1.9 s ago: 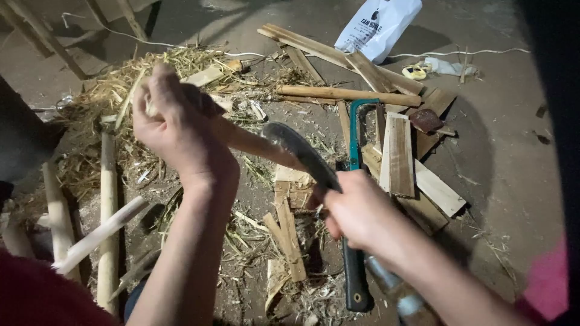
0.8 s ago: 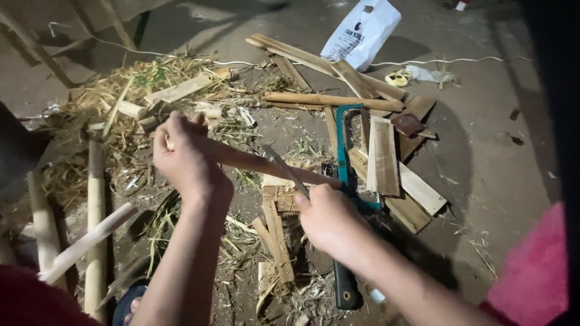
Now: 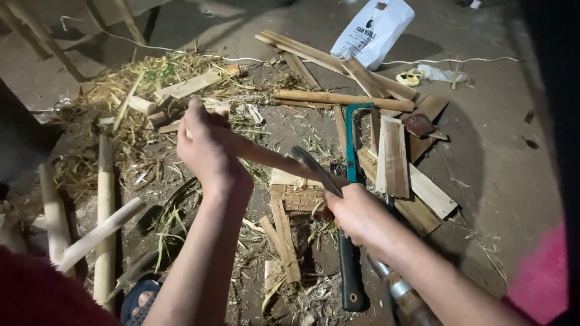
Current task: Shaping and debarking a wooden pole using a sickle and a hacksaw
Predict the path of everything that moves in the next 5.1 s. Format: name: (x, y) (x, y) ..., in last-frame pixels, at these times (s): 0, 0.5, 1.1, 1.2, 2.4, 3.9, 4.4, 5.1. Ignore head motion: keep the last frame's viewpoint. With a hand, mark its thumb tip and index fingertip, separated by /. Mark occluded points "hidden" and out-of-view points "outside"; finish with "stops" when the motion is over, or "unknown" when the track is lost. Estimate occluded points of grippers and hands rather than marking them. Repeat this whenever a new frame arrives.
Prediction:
debarked wooden pole: (257, 154) (262, 156) (261, 145) (262, 147) (265, 150) (277, 158) (274, 153) (287, 162)
sickle with banded wooden handle: (358, 222) (357, 222) (344, 217) (334, 210) (334, 213) (363, 237) (354, 228) (379, 247)
left hand: (192, 99)/(206, 115) (180, 111)/(207, 119) (200, 100)/(233, 109) (199, 99)/(239, 112) (213, 117)/(236, 121) (234, 100)/(237, 113) (220, 107)/(228, 105) (246, 113)/(230, 119)
right hand: (329, 197)/(332, 219) (328, 194)/(328, 219) (319, 195)/(309, 213) (304, 189)/(299, 217) (304, 195)/(300, 228) (331, 211)/(330, 225) (312, 206)/(319, 220) (354, 217)/(353, 222)

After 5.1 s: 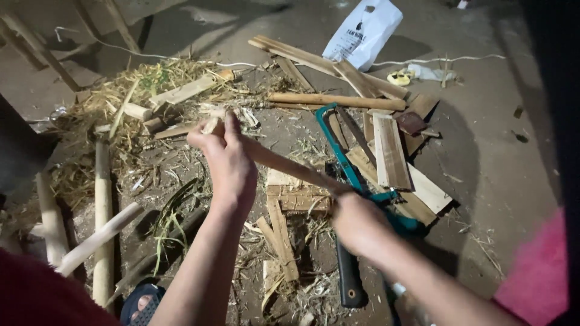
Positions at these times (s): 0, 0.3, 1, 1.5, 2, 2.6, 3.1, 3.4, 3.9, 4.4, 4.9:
debarked wooden pole: (274, 161) (274, 175) (192, 181) (206, 185) (249, 157) (265, 157) (270, 162) (242, 176) (278, 179) (289, 176) (285, 169)
sickle with banded wooden handle: (367, 240) (347, 235) (343, 253) (350, 235) (344, 230) (343, 218) (352, 218) (375, 211) (343, 227) (347, 229) (369, 218)
left hand: (231, 114)/(215, 121) (252, 149)/(244, 157) (140, 167)/(168, 170) (166, 227)/(169, 214) (155, 165)/(171, 163) (163, 150)/(180, 148) (170, 154)/(186, 153) (155, 167)/(177, 172) (194, 176)/(213, 180) (201, 172)/(221, 175) (192, 169)/(210, 171)
right hand: (342, 212)/(341, 217) (310, 208)/(316, 227) (282, 250)/(281, 247) (319, 228)/(330, 219) (293, 180)/(330, 154) (292, 169)/(312, 147) (301, 169)/(312, 153) (326, 158)/(337, 143) (290, 172)/(314, 152) (297, 181)/(309, 167) (324, 161)/(325, 153)

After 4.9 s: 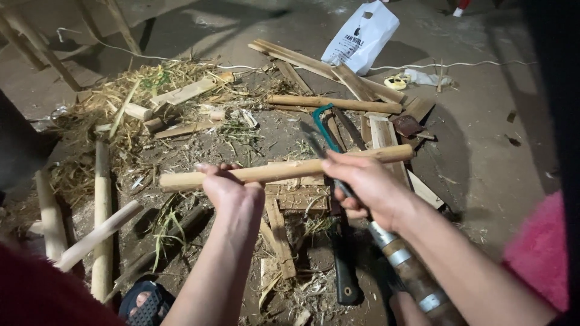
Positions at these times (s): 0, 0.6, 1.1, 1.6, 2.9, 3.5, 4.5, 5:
debarked wooden pole: (286, 169) (304, 170) (293, 173) (307, 161) (307, 162) (302, 163) (286, 183) (270, 173)
sickle with banded wooden handle: (368, 217) (346, 227) (348, 229) (347, 226) (342, 225) (340, 231) (344, 237) (354, 228)
left hand: (195, 168)/(212, 170) (205, 175)/(224, 177) (206, 163)/(223, 164) (197, 163)/(219, 167) (209, 177)/(217, 177) (208, 168)/(215, 166) (201, 171)/(216, 172) (185, 176)/(203, 182)
right hand: (325, 161)/(326, 154) (300, 173)/(310, 164) (303, 176)/(312, 166) (299, 170)/(316, 157) (297, 180)/(313, 158) (287, 182)/(305, 163) (302, 197)/(308, 176) (308, 180)/(344, 153)

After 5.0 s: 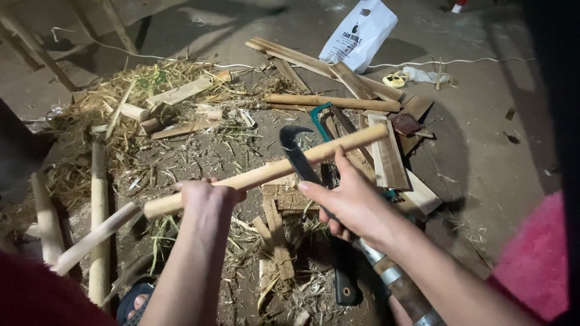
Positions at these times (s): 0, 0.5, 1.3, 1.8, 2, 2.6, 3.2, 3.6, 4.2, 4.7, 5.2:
debarked wooden pole: (267, 173) (276, 181) (234, 183) (187, 193) (227, 184) (257, 177) (258, 182) (236, 187) (249, 183) (222, 189) (216, 183)
sickle with banded wooden handle: (352, 228) (364, 222) (428, 204) (437, 206) (400, 216) (374, 219) (381, 220) (406, 217) (383, 223) (387, 224) (374, 231)
left hand: (182, 176)/(200, 182) (205, 225)/(201, 217) (162, 218)/(171, 214) (149, 218)/(144, 212) (185, 229)/(184, 211) (196, 216)/(199, 202) (220, 208)/(215, 207) (184, 229)/(192, 215) (164, 197)/(180, 204) (141, 178)/(158, 187) (136, 158)/(155, 171)
right hand: (305, 180)/(342, 152) (320, 174)/(337, 155) (382, 148)/(388, 135) (391, 154)/(396, 133) (352, 155)/(372, 141) (331, 169)/(355, 150) (341, 175)/(351, 161) (362, 166)/(367, 156) (343, 171)/(362, 155) (347, 168)/(357, 157) (331, 171)/(342, 163)

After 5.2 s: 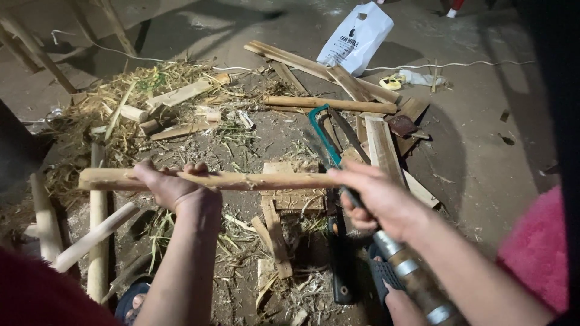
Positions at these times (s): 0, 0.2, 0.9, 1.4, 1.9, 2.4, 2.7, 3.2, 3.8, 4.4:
debarked wooden pole: (217, 181) (217, 179) (181, 193) (272, 181) (305, 177) (292, 179) (291, 169) (293, 171) (268, 170) (239, 173)
sickle with banded wooden handle: (373, 228) (368, 234) (405, 220) (354, 237) (357, 244) (373, 232) (372, 231) (358, 239) (377, 229) (375, 230)
left hand: (139, 155)/(157, 169) (138, 149)/(156, 165) (134, 175)/(167, 181) (218, 165)/(233, 181) (244, 173)/(245, 182) (231, 170)/(233, 178) (235, 162)/(234, 168) (257, 153)/(251, 161) (240, 151)/(240, 157) (279, 128)/(268, 141)
right hand: (331, 169)/(342, 162) (325, 178)/(340, 172) (337, 172)/(343, 169) (307, 180)/(331, 164) (307, 188)/(329, 170) (326, 179)/(331, 169) (326, 166)/(327, 156) (309, 175)/(311, 158) (333, 167)/(329, 169) (332, 163)/(334, 177)

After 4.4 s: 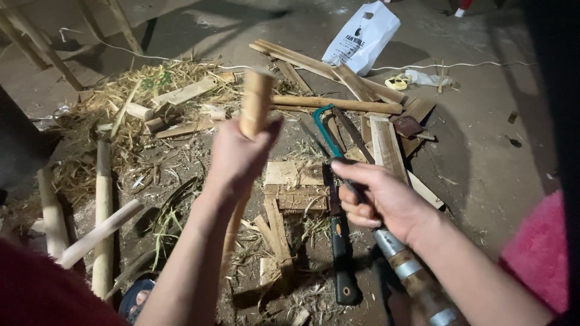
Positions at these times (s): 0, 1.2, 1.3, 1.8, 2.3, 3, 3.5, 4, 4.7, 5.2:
debarked wooden pole: (243, 172) (234, 224) (233, 224) (257, 210) (239, 219) (224, 215) (217, 222) (254, 222) (276, 271) (220, 176)
sickle with banded wooden handle: (379, 230) (354, 240) (354, 240) (377, 227) (366, 233) (361, 242) (356, 247) (358, 245) (358, 251) (361, 233)
left hand: (283, 127)/(272, 140) (310, 192)/(298, 197) (308, 196)/(301, 198) (304, 198)/(296, 183) (303, 200)/(295, 197) (295, 196)/(292, 194) (292, 202)/(293, 206) (281, 217)/(270, 225) (256, 237)/(271, 251) (204, 153)/(198, 162)
right hand: (336, 162)/(338, 176) (301, 189)/(294, 170) (301, 190)/(293, 173) (326, 176)/(321, 160) (310, 178)/(319, 156) (312, 194)/(325, 175) (312, 204)/(320, 185) (314, 209)/(326, 196) (317, 211)/(327, 196) (316, 180)/(323, 185)

